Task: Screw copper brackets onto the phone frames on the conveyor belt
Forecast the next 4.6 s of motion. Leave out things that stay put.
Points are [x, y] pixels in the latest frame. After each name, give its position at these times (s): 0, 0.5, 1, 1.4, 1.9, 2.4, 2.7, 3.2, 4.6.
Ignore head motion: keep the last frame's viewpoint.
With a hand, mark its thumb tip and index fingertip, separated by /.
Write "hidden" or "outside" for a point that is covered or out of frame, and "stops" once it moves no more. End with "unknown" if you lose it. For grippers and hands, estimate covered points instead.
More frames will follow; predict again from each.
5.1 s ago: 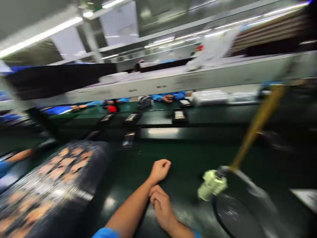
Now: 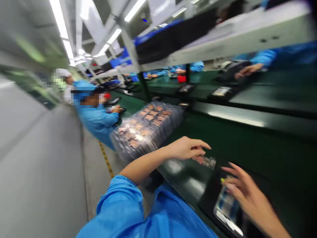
black tray with phone frame: [233, 205] [238, 211] [243, 212] [242, 211] [242, 210] [243, 211] [243, 210] [243, 209] [276, 219]
copper bracket: [204, 161] [282, 212] [267, 194] [250, 191] [245, 192] [247, 194] [246, 194] [244, 193] [286, 201]
left hand: [203, 152]/[210, 149] [245, 185]/[241, 180] [254, 214]/[260, 206] [249, 222]/[256, 218] [249, 227]/[251, 221] [244, 216]/[247, 206] [243, 216]/[249, 204] [241, 214]/[247, 204] [276, 206]/[283, 198]
right hand: [230, 189]/[224, 172] [284, 216]/[280, 213] [278, 204]/[271, 197] [265, 198]/[256, 193] [257, 196]/[246, 191] [257, 200]/[248, 188] [256, 211]/[244, 189] [253, 201]/[242, 186] outside

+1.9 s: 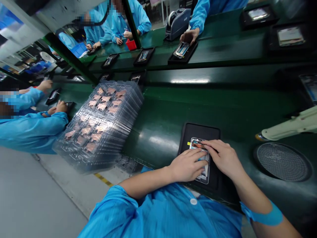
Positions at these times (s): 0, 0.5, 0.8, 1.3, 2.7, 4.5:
black tray with phone frame: [200, 157] [200, 158] [200, 158] [200, 158] [218, 152] [226, 157]
pale green electric screwdriver: [292, 126] [292, 126] [292, 126] [292, 126] outside hidden
copper bracket: [199, 145] [201, 146] [200, 146] [199, 145] [223, 139] [223, 139]
left hand: [205, 170]/[205, 163] [201, 164]/[202, 155] [201, 164]/[203, 153] [199, 163]/[201, 153] [217, 144]/[220, 136] [225, 153]/[230, 145]
right hand: [207, 145]/[200, 144] [207, 148]/[200, 141] [207, 156]/[198, 144] [205, 149]/[197, 141] [297, 122]/outside unknown

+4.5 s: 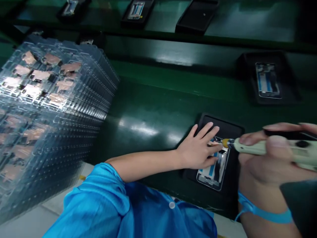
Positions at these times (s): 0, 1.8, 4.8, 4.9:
black tray with phone frame: [214, 159] [223, 82] [167, 54] [167, 54]
black tray with phone frame: [267, 79] [267, 79] [182, 142] [184, 143]
copper bracket: hidden hidden outside [94, 187]
left hand: [216, 158]/[222, 148] [182, 108]/[184, 95] outside/[3, 167] [79, 193]/[97, 168]

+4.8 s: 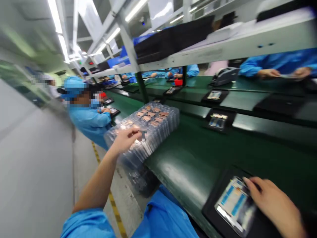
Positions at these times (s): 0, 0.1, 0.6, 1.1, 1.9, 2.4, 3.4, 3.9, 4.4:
black tray with phone frame: [234, 204] [238, 203] [243, 207] [243, 208] [248, 206] [248, 206] [247, 207] [247, 209] [253, 213]
copper bracket: [139, 136] [171, 158] [284, 205] [302, 201] [248, 190] [246, 190] [247, 191] [246, 191] [268, 195]
left hand: [144, 134]/[144, 136] [171, 153]/[172, 153] [247, 187]/[248, 185] [257, 199]/[258, 201] [247, 210]/[251, 212] [248, 209]/[251, 211] [252, 223]/[256, 201] [251, 224]/[255, 203] [251, 203]/[252, 184]
right hand: [246, 180]/[247, 181] [244, 186]/[242, 179] [286, 202]/[277, 196] [285, 197]/[289, 197] [261, 191]/[254, 189] [258, 191]/[250, 189] [261, 201]/[247, 188] [257, 201]/[244, 184] outside

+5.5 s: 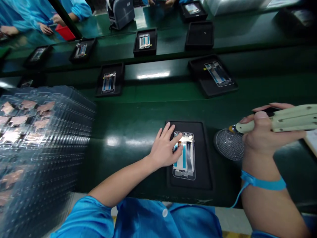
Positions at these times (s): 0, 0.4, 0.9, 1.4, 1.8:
pale green electric screwdriver: [277, 121] [275, 121] [270, 122] [226, 129] [180, 136]
left hand: [181, 146]/[182, 135] [180, 146]/[183, 135] [181, 146]/[184, 135] [190, 154]/[192, 140] [189, 153]/[190, 143]

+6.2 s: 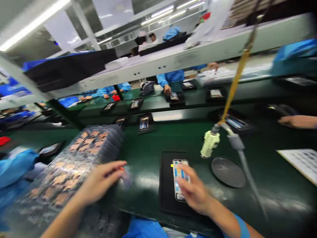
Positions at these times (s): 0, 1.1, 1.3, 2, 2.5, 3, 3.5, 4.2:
copper bracket: [126, 175] [190, 156] [186, 158] [180, 167] [181, 167] [181, 168] [180, 167] [184, 166]
left hand: [121, 168]/[125, 163] [188, 172]/[188, 167] [191, 181]/[192, 173] [191, 190]/[191, 184] [190, 191]/[188, 178] [191, 191]/[188, 178] [191, 191]/[187, 178] [186, 182]/[182, 166]
right hand: [186, 188]/[179, 183] [192, 158]/[191, 155] [190, 160]/[189, 159] [184, 165]/[182, 165] [187, 168]/[183, 164] [190, 175]/[181, 167] [188, 174]/[180, 168] [206, 157]/[230, 144]

